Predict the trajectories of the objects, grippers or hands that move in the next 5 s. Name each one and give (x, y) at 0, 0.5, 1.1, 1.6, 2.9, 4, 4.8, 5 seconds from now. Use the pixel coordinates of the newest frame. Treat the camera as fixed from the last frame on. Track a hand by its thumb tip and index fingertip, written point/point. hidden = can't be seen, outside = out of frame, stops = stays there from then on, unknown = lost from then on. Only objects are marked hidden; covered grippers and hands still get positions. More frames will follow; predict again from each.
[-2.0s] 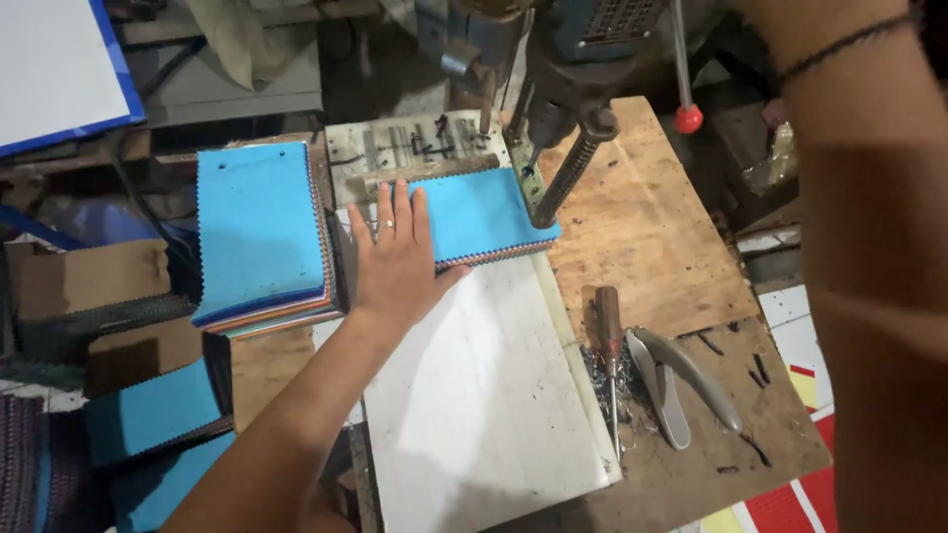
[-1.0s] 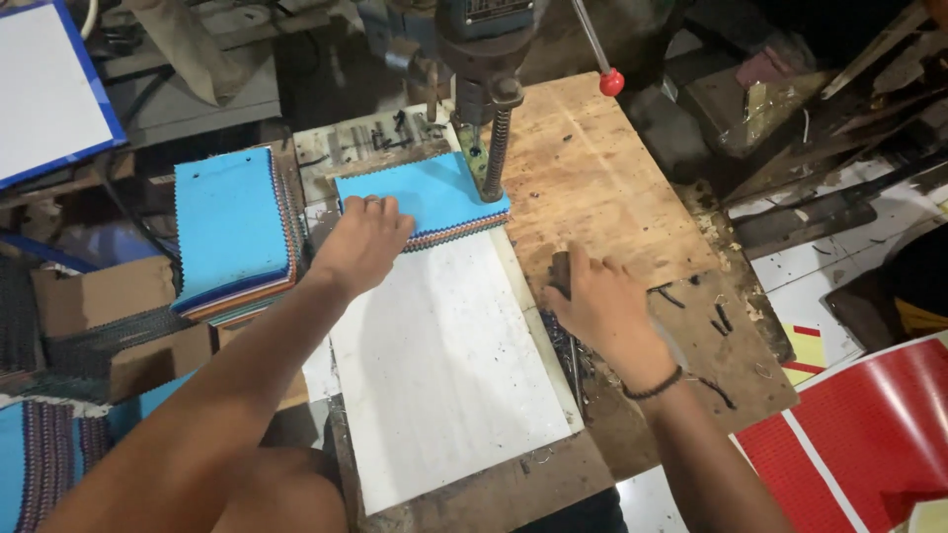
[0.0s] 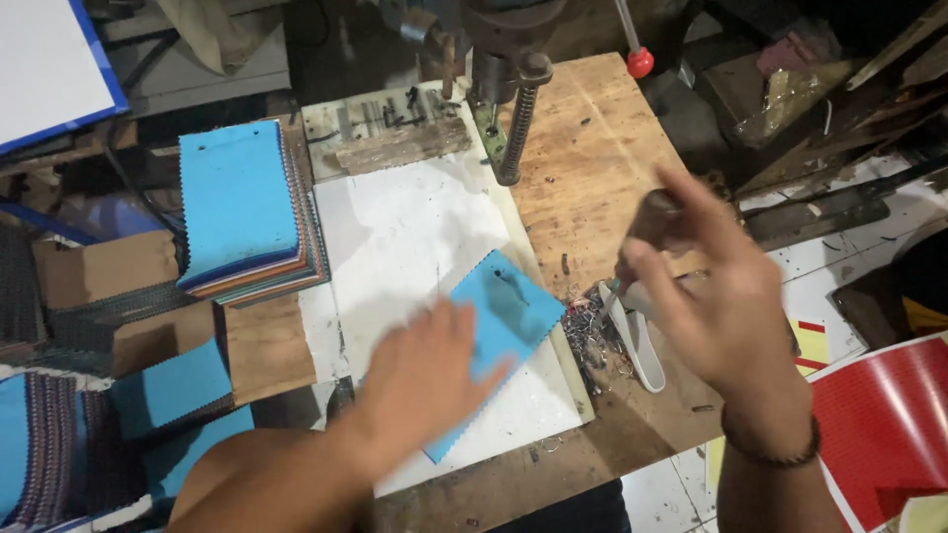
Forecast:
blue and green fabric swatch stack with binder clip: (471, 348) (464, 364) stops
wooden-handled screwdriver: (640, 244) (583, 282) (580, 301) (559, 317) (549, 342) (536, 321) (596, 265) (604, 254)
left hand: (512, 372)/(466, 315) (512, 314)/(457, 290) (511, 296)/(501, 305) (509, 294)/(487, 290) (507, 292)/(479, 270) (503, 285)/(483, 264) (506, 281)/(488, 279) (499, 301)/(477, 277)
right hand: (634, 247)/(656, 175) (591, 305)/(632, 246) (589, 325)/(618, 278) (560, 340)/(589, 312) (553, 369)/(574, 360) (529, 346)/(551, 322) (599, 300)/(575, 290) (587, 302)/(551, 284)

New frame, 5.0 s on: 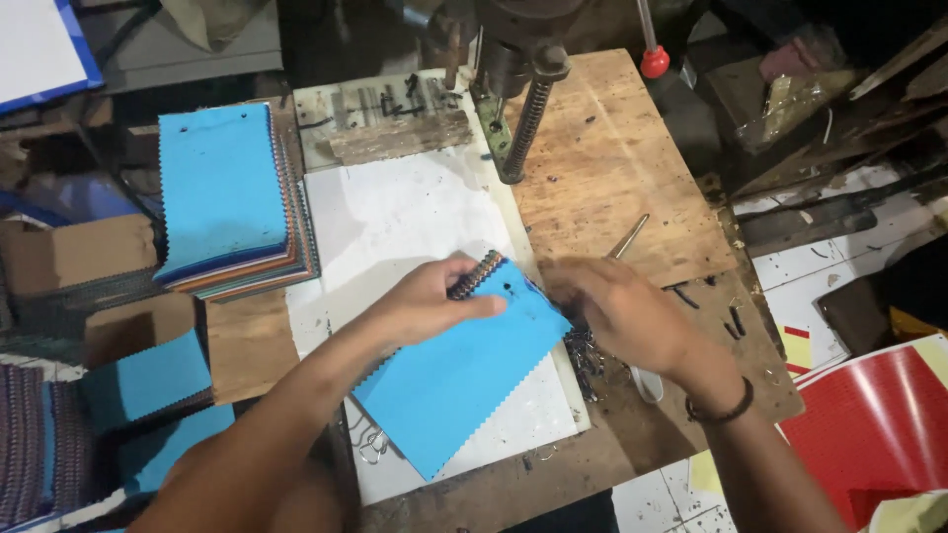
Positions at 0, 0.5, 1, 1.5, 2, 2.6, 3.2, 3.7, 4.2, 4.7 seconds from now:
blue and green fabric swatch stack with binder clip: (459, 367) (458, 367) (457, 367) (474, 296) (434, 276) (429, 302) (419, 313) (434, 304) stops
left hand: (496, 298)/(473, 272) (491, 314)/(467, 261) (495, 332)/(463, 277) (426, 348)/(390, 291) (397, 325)/(397, 308) (360, 390)/(353, 341) (355, 393)/(358, 351) (352, 369)/(326, 336) (341, 366)/(313, 359) (349, 308)/(327, 328)
right hand: (587, 302)/(549, 282) (509, 238)/(495, 243) (496, 297)/(489, 246) (554, 287)/(531, 203) (515, 293)/(523, 275) (451, 339)/(433, 324) (440, 310)/(430, 292) (515, 271)/(530, 273) (490, 268)/(516, 260) (475, 261)/(522, 259)

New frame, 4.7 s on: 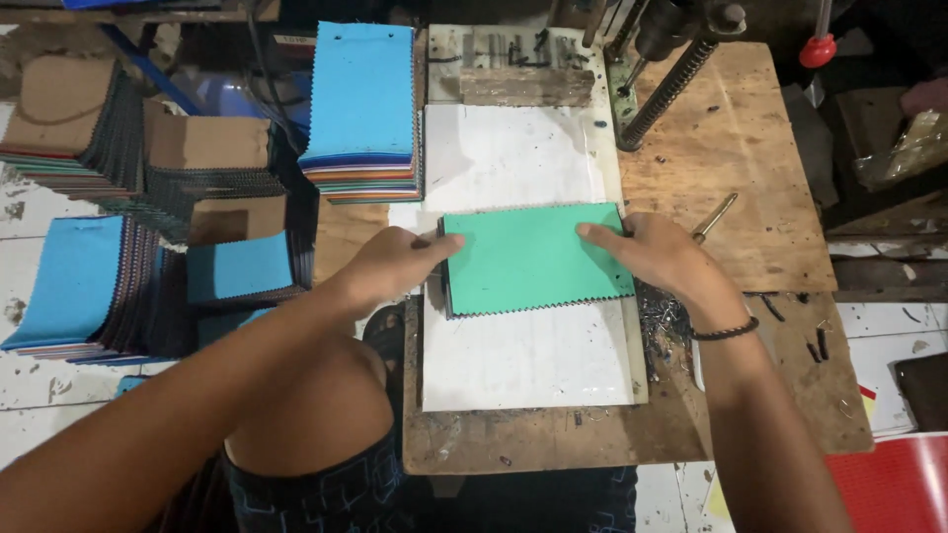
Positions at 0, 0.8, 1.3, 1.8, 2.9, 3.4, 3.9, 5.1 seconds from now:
blue and green fabric swatch stack with binder clip: (536, 259) (531, 266) (534, 269) (534, 268) (542, 266) (546, 260) (582, 187) (563, 131)
left hand: (463, 237)/(426, 257) (461, 257)/(421, 261) (476, 259)/(431, 261) (462, 253)/(415, 239) (478, 248)/(434, 244) (471, 239)/(438, 221) (517, 156)/(482, 140) (537, 192)/(547, 133)
right hand: (584, 224)/(622, 236) (593, 217)/(618, 217) (590, 227)/(617, 215) (603, 217)/(618, 211) (602, 222)/(615, 198) (610, 219)/(625, 195) (652, 159)/(660, 150) (651, 136)/(644, 134)

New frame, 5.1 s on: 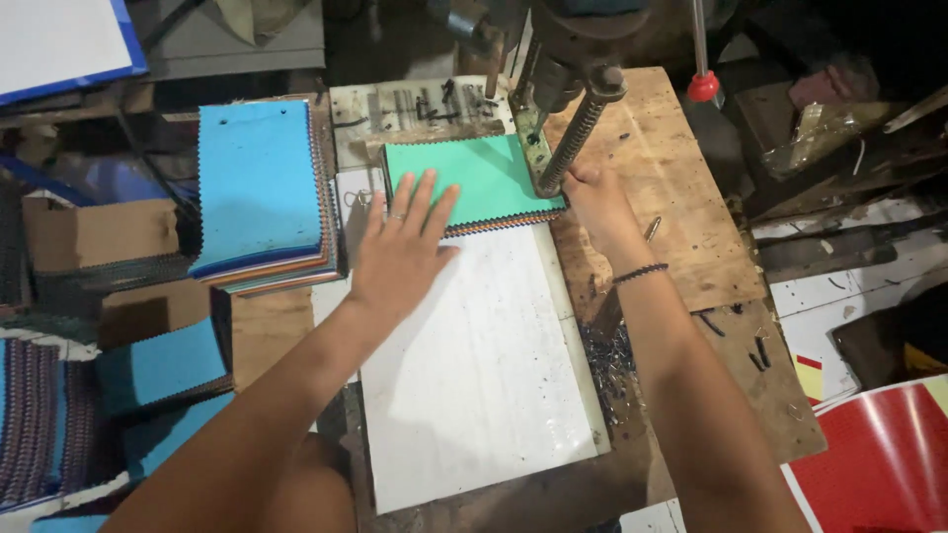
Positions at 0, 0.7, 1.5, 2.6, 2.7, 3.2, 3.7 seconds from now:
left hand: (457, 251)/(456, 191) (450, 247)/(424, 176) (446, 245)/(422, 176) (446, 248)/(426, 164) (447, 247)/(423, 166) (468, 251)/(454, 168) (461, 242)/(454, 170)
right hand: (561, 175)/(556, 172) (547, 169)/(542, 174) (550, 187)/(547, 181) (552, 173)/(537, 169) (558, 175)/(542, 171) stops

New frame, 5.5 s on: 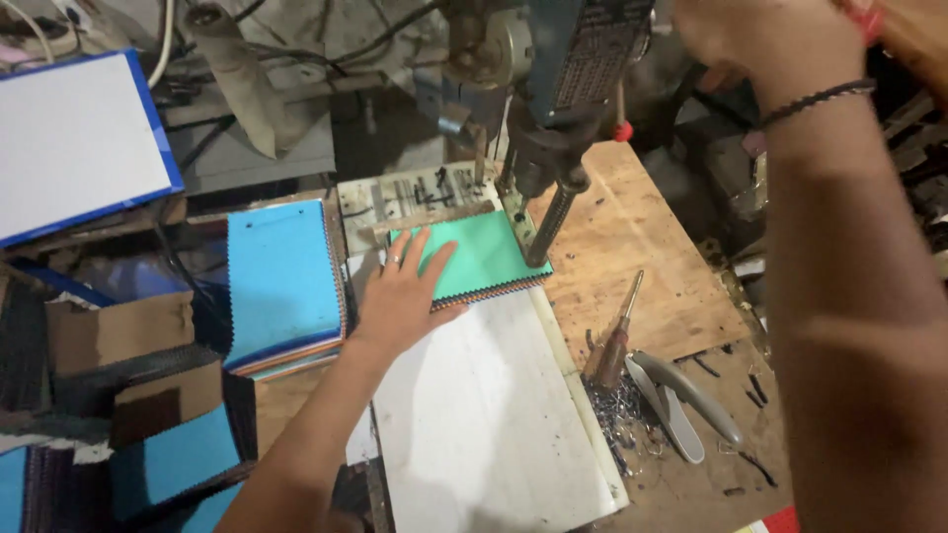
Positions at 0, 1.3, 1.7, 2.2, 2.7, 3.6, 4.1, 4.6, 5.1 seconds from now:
drill press feed handle with red knobs: (637, 67) outside (703, 14) (691, 20) (674, 27) hidden hidden (609, 97) (608, 101)
right hand: outside outside outside outside/(793, 71) (699, 25)/(763, 52) unknown

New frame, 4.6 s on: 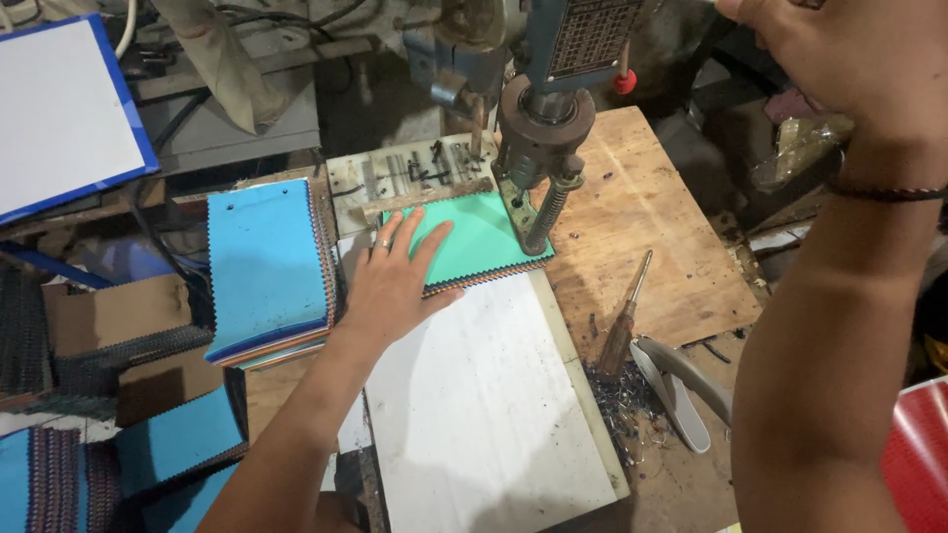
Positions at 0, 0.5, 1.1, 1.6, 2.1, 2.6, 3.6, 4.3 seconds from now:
drill press feed handle with red knobs: (625, 59) (624, 65) (717, 17) (713, 19) (710, 18) (709, 22) (715, 36) (714, 41)
right hand: (814, 2)/(878, 55) outside/(762, 14) outside/(753, 24) (729, 3)/(756, 13) (724, 12)/(797, 84) (716, 14)/(782, 85) (723, 54)/(761, 97) (729, 70)/(771, 108)

